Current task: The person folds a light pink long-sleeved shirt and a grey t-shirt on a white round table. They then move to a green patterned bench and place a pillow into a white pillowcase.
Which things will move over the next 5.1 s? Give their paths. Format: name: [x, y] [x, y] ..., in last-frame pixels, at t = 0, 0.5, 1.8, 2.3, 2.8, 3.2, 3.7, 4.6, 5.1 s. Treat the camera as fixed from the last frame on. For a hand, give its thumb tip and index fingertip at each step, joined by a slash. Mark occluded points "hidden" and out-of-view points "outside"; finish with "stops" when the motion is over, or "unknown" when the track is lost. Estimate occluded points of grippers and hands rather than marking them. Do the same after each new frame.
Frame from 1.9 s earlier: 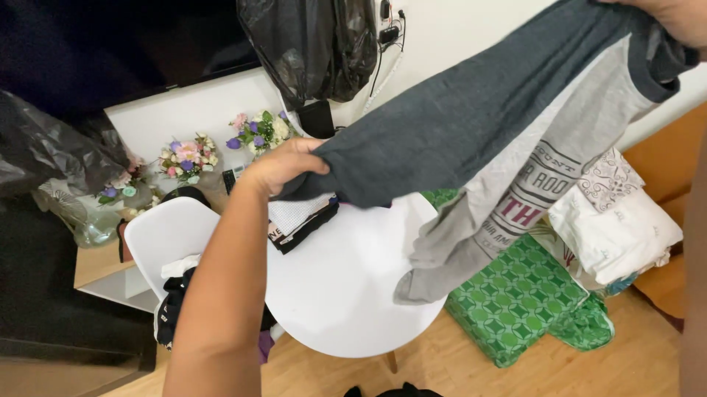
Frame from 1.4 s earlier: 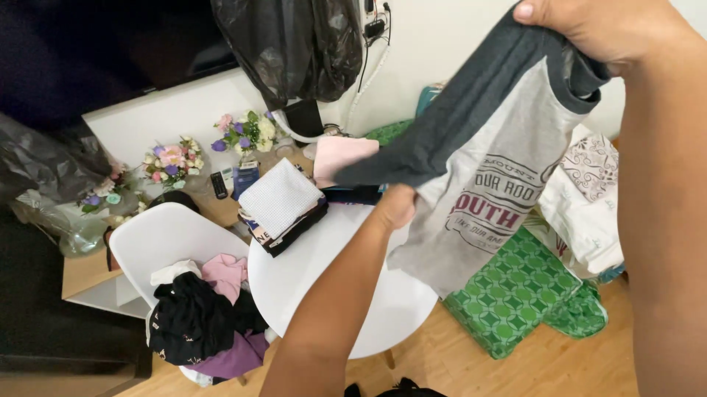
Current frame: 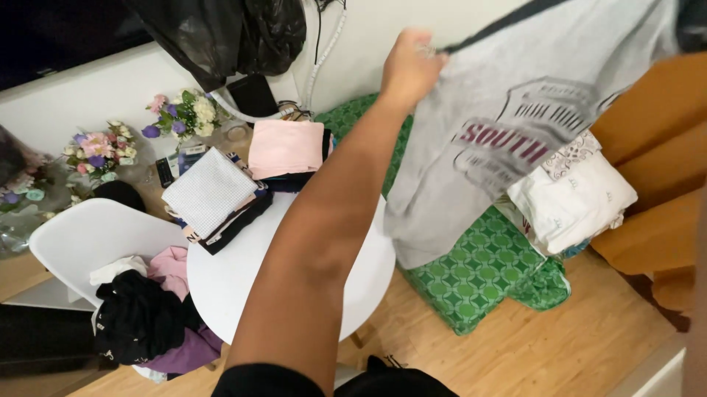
grey printed shirt with dark sleeves: [514, 127] [492, 148] [308, 271] [324, 272] [330, 260] [325, 259] [325, 259] [325, 259] [340, 261]
left hand: [444, 51]/[424, 32] [403, 82]/[412, 89] [286, 302]/[279, 282] [318, 298]/[296, 276] [339, 282]/[314, 266] [308, 277]/[276, 269] [278, 282]/[243, 285] [399, 246]/[400, 227] [415, 236]/[415, 230]

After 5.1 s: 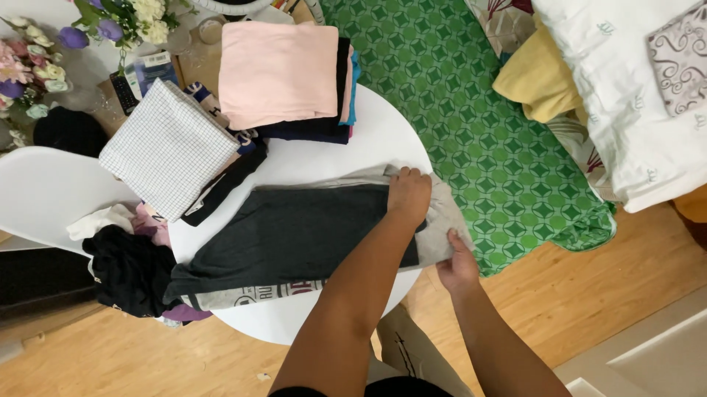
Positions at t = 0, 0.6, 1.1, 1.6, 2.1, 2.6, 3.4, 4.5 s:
grey printed shirt with dark sleeves: [320, 237] [298, 256] [276, 248] [277, 252] [266, 263] [294, 275] [284, 276] [265, 351]
left hand: [423, 188]/[424, 180] [357, 195]/[358, 181] [228, 252]/[244, 242] [250, 277]/[239, 268] [319, 264]/[292, 248] [303, 238]/[277, 219] [356, 308]/[332, 269] [291, 353]/[297, 332]
right hand: [452, 231]/[448, 225] [402, 243]/[406, 220] [294, 279]/[284, 255] [339, 257]/[333, 230] [338, 229]/[322, 208] [363, 293]/[369, 276] [347, 274]/[342, 259] [373, 320]/[366, 308]

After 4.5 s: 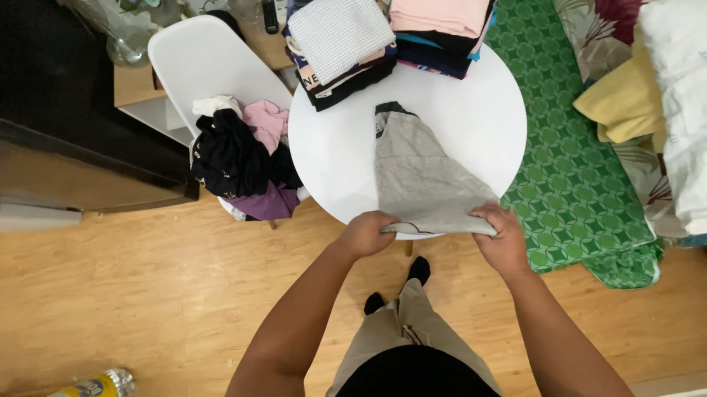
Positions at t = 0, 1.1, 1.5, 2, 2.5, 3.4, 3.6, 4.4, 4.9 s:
grey printed shirt with dark sleeves: [422, 182] [429, 176] [484, 161] [469, 159] [465, 157] [438, 169] [427, 171] [402, 171] [391, 29]
left hand: [392, 234]/[399, 222] [393, 193]/[388, 210] [444, 169]/[433, 181] [423, 163]/[414, 168] [453, 183]/[461, 162] [409, 182]/[413, 187] [406, 157]/[409, 154] [396, 142]/[393, 146] [352, 13]/outside
right hand: [475, 230]/[473, 215] [467, 187]/[472, 183] [518, 184]/[529, 191] [494, 195]/[508, 194] [455, 186]/[471, 161] [461, 216]/[467, 191] [457, 183]/[468, 170] [407, 165]/[411, 169] [410, 32]/[406, 22]

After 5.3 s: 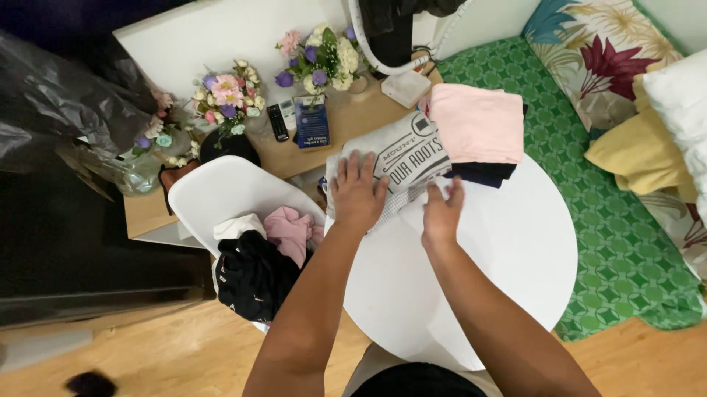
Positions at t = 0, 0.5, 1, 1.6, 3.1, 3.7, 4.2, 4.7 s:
grey printed shirt with dark sleeves: [392, 165] [377, 172] [369, 165] stops
left hand: [387, 180]/[369, 153] [385, 186]/[370, 155] [494, 211]/[489, 170] outside outside outside outside outside
right hand: [429, 182]/[441, 177] [390, 179]/[392, 154] [498, 227]/[497, 202] outside outside outside outside outside

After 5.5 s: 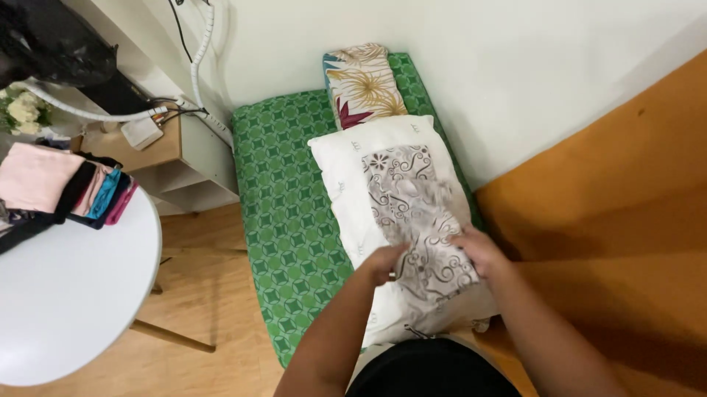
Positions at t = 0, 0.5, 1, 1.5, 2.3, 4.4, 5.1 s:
white pillowcase with brown swirls: [420, 226] [417, 207] [415, 200] [440, 179] [451, 157] [416, 28] [393, 167]
left hand: [403, 234]/[410, 244] [414, 219]/[425, 224] [358, 214]/[349, 214] [386, 213]/[386, 201] [464, 193]/[449, 171] unknown
right hand: [449, 235]/[445, 227] [427, 232]/[428, 218] [469, 180]/[455, 178] [479, 128]/[463, 122] [494, 100]/[480, 97] [477, 9]/outside [432, 206]/[437, 197]

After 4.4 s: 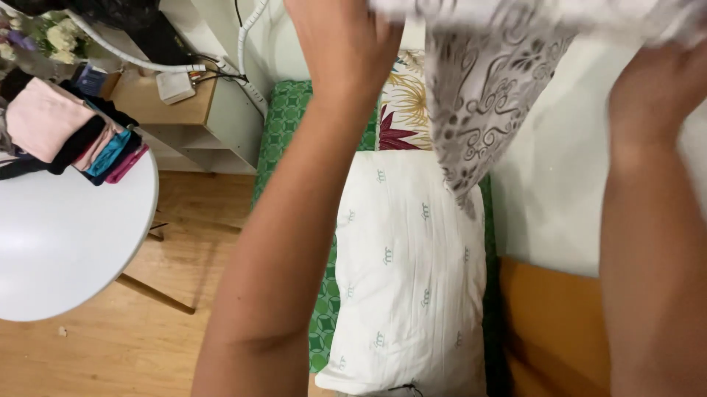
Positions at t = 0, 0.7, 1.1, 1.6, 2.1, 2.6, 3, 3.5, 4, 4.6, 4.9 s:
white pillowcase with brown swirls: [492, 72] [420, 202] [431, 239] [434, 310] [467, 245] [460, 305] [444, 343] [448, 354] [442, 308] [418, 334] [436, 278]
white pillow: [409, 270] [402, 284] [411, 313] [416, 371] [422, 356] [417, 376] outside outside outside outside [420, 361]
right hand: [583, 86]/[594, 59] [453, 266]/[462, 256] [479, 303]/[479, 296] [491, 373]/[489, 361] [565, 340]/[566, 300] [490, 379]/[489, 370] outside/[503, 390] [539, 371]/[530, 351] outside outside/[500, 368] [485, 329]/[492, 312]

